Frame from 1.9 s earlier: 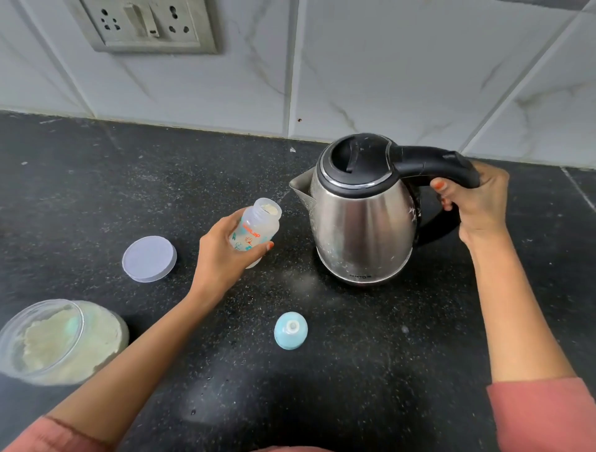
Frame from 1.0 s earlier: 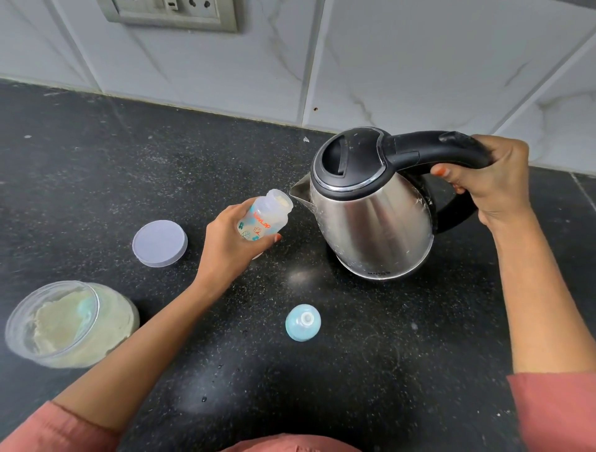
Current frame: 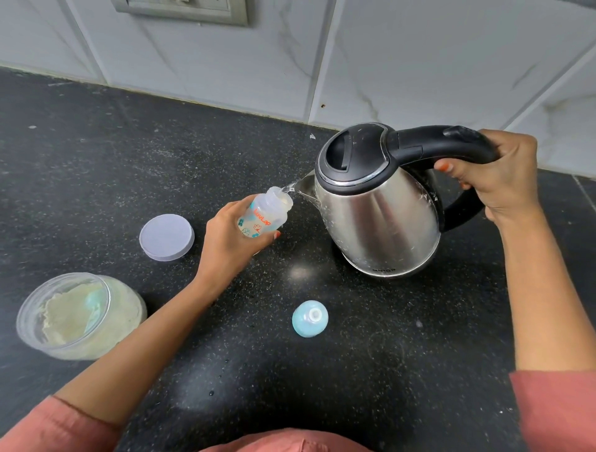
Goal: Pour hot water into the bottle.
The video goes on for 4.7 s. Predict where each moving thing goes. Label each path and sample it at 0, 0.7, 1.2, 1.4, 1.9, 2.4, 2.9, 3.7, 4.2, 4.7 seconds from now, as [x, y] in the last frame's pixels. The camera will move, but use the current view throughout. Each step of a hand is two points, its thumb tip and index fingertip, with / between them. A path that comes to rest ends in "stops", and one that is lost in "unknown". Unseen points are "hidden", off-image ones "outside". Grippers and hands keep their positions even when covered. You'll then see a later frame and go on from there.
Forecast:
right hand: [447, 146]/[446, 132] [448, 147]/[445, 140] [442, 150]/[437, 138] [442, 149]/[442, 136] [442, 147]/[441, 140] [439, 144]/[428, 132] [435, 148]/[432, 137] [430, 148]/[433, 142] [431, 146]/[431, 135] [431, 149]/[426, 137]

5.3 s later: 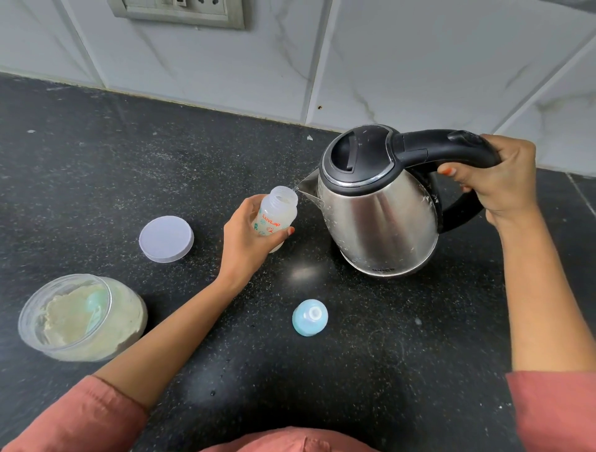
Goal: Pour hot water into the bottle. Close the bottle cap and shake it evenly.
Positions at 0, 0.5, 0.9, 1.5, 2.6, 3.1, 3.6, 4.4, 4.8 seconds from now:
steel electric kettle with black handle: [380, 202] [409, 206] [423, 210] [427, 216] [418, 226] stops
clear printed baby bottle: [275, 216] [285, 216] [294, 222] [299, 228] [233, 320] [232, 337] [233, 339] stops
blue bottle cap with clear dome cover: [310, 318] [310, 318] [310, 318] [310, 318] [310, 316] [309, 307] [252, 312] stops
left hand: [292, 230]/[271, 197] [302, 230]/[282, 196] [311, 235]/[291, 201] [315, 244]/[296, 208] [252, 341]/[235, 297] [251, 357]/[235, 316] [256, 357]/[241, 309] [255, 355]/[241, 310] [253, 352]/[241, 310]
right hand: [451, 152]/[447, 140] [514, 166]/[497, 163] [525, 182]/[508, 175] [515, 204]/[502, 188] [293, 318]/[313, 292] [290, 322]/[318, 283] [231, 339]/[245, 279] [247, 351]/[246, 284] [231, 350]/[253, 288]

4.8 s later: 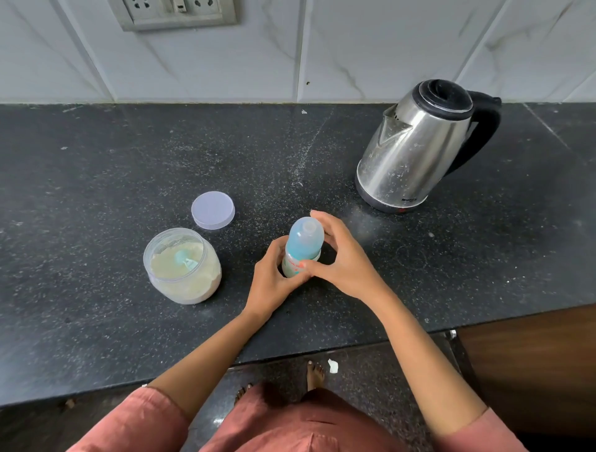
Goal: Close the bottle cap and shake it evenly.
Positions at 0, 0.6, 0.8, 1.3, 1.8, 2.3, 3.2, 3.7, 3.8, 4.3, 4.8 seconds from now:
clear printed baby bottle: [298, 265] [298, 265] [298, 265] [298, 265] [298, 265] [298, 265] [299, 265] [308, 258] [322, 248] [342, 250] [367, 225]
blue bottle cap with clear dome cover: [304, 238] [305, 239] [305, 239] [305, 239] [305, 238] [304, 239] [305, 239] [317, 231] [343, 219] [376, 230] [418, 207]
left hand: [314, 271]/[298, 238] [315, 272]/[299, 237] [314, 272]/[299, 237] [315, 272]/[298, 237] [316, 272]/[299, 237] [315, 273]/[299, 239] [310, 270]/[296, 238] [294, 277]/[277, 238] [288, 271]/[271, 235] [277, 251]/[266, 222] [277, 250]/[266, 222]
right hand: [300, 266]/[307, 216] [308, 264]/[302, 216] [298, 263]/[303, 223] [305, 263]/[305, 222] [302, 261]/[302, 223] [301, 262]/[298, 221] [288, 265]/[302, 223] [297, 258]/[312, 235] [314, 246]/[328, 227] [364, 232]/[345, 227] [378, 212]/[376, 203]

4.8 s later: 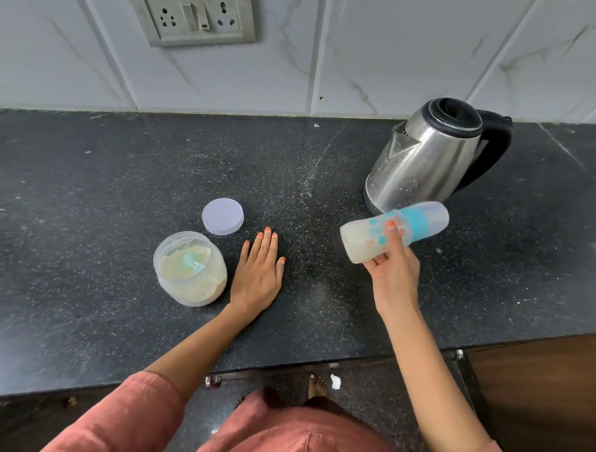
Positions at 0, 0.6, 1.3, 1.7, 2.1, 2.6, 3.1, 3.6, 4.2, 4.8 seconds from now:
clear printed baby bottle: [372, 237] [331, 276] [329, 270] [336, 256] [339, 250] [336, 245] [314, 272] [340, 245] [315, 276] [331, 251]
blue bottle cap with clear dome cover: [424, 221] [358, 231] [353, 220] [370, 214] [377, 214] [378, 213] [338, 225] [383, 215] [335, 228] [369, 218]
right hand: [384, 225]/[382, 216] [331, 262]/[336, 250] [327, 251]/[333, 240] [344, 233]/[343, 230] [347, 232]/[347, 226] [340, 231]/[344, 222] [312, 257]/[318, 244] [349, 231]/[350, 222] [308, 268]/[316, 248] [336, 235]/[335, 226]

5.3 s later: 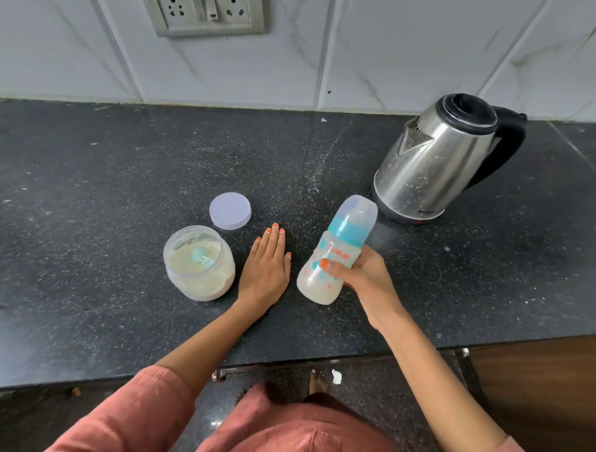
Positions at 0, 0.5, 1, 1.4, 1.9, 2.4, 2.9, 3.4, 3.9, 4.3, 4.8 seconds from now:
clear printed baby bottle: [327, 269] [347, 241] [345, 243] [339, 248] [328, 272] [347, 251] [366, 232] [328, 260] [329, 261] [333, 264] [358, 233]
blue bottle cap with clear dome cover: [353, 221] [390, 209] [389, 216] [377, 214] [346, 222] [384, 209] [418, 222] [363, 217] [360, 214] [365, 217] [405, 208]
right hand: [320, 261]/[328, 239] [346, 229]/[356, 216] [348, 231]/[353, 220] [346, 229]/[344, 222] [325, 256]/[323, 247] [349, 235]/[354, 224] [374, 222]/[373, 213] [334, 242]/[334, 231] [329, 247]/[333, 232] [334, 246]/[338, 234] [365, 219]/[366, 212]

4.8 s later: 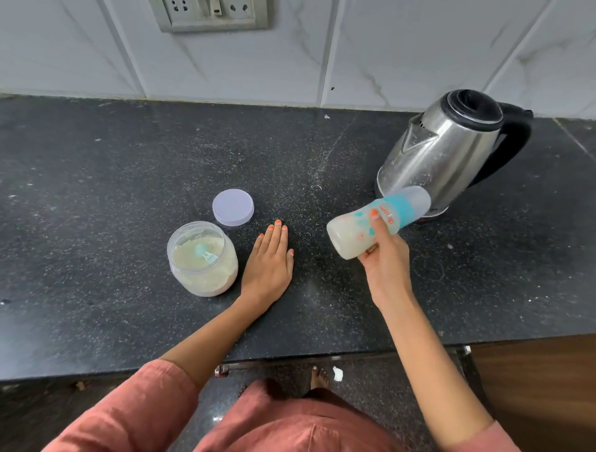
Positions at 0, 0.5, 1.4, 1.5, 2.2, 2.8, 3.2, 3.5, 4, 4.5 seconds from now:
clear printed baby bottle: [361, 229] [334, 253] [328, 267] [351, 235] [334, 256] [347, 236] [338, 246] [363, 226] [334, 251] [331, 262]
blue bottle cap with clear dome cover: [408, 205] [367, 207] [351, 214] [395, 199] [362, 204] [389, 200] [374, 203] [410, 203] [364, 202] [355, 210]
right hand: [368, 215]/[369, 209] [334, 234]/[336, 226] [323, 255]/[329, 235] [358, 218]/[357, 207] [335, 240]/[336, 225] [355, 215]/[353, 206] [341, 226]/[341, 216] [370, 211]/[368, 203] [333, 231]/[335, 219] [328, 247]/[332, 233]

